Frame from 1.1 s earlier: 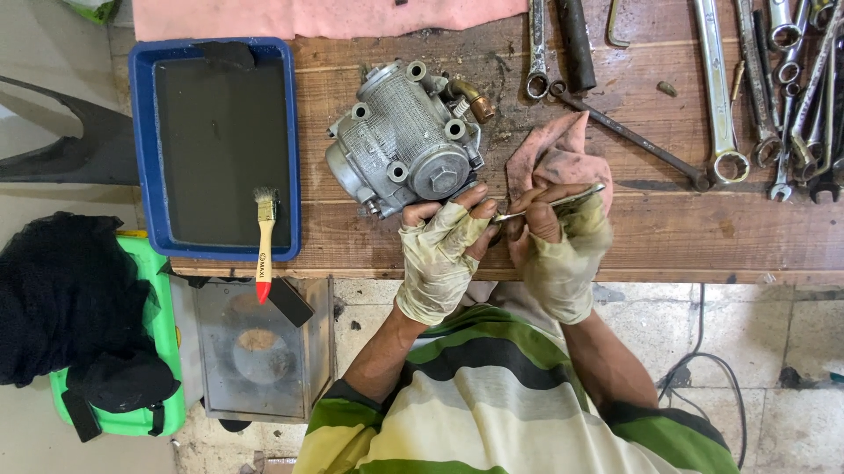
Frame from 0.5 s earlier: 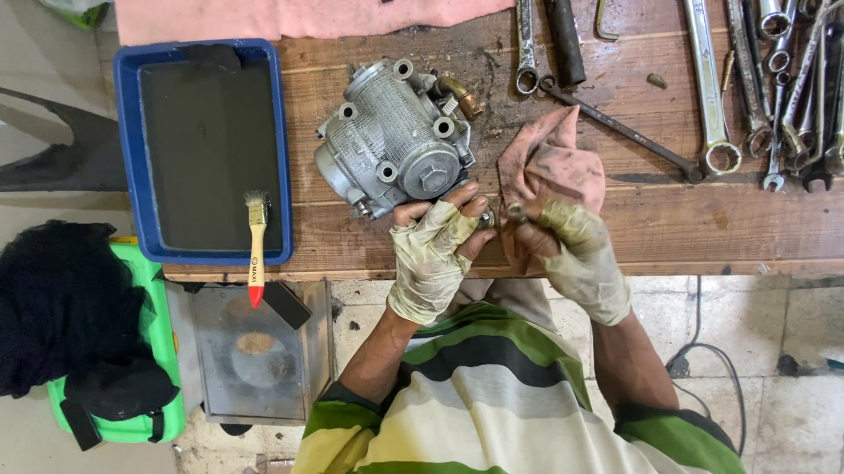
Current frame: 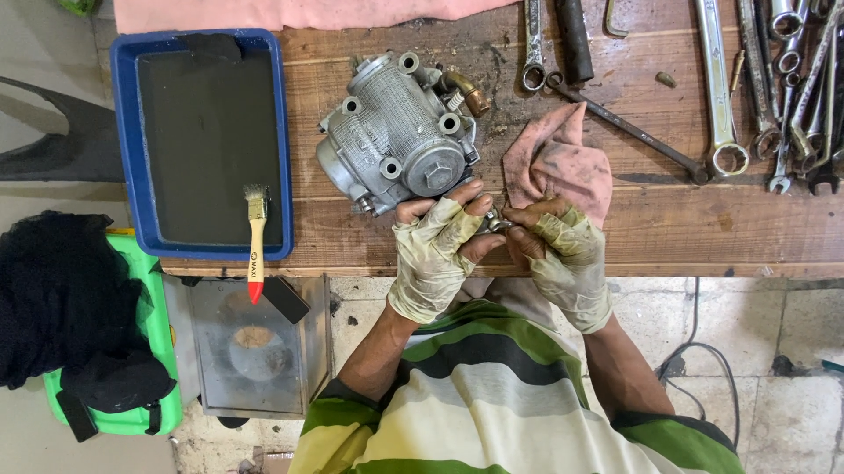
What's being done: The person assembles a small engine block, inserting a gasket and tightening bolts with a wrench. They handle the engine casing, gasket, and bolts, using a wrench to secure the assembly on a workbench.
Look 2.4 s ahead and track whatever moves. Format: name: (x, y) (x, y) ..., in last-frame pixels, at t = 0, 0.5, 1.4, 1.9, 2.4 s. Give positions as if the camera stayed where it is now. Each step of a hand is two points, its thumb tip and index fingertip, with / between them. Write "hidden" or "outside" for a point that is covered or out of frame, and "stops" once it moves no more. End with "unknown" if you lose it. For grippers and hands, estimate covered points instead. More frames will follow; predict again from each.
small silver wrench: (517, 224) (511, 221) (503, 233) (501, 226) (495, 225)
small metal engine part with bolt: (488, 220) (484, 219) (473, 229) stops
left hand: (505, 236)/(491, 199) (499, 221)/(493, 195) (495, 241)/(481, 208) (493, 231)/(486, 207) (489, 235)/(474, 211)
right hand: (509, 226)/(514, 210) (493, 221)/(500, 209) (494, 236)/(498, 226) (501, 215)/(508, 211) (589, 163)/(565, 165)

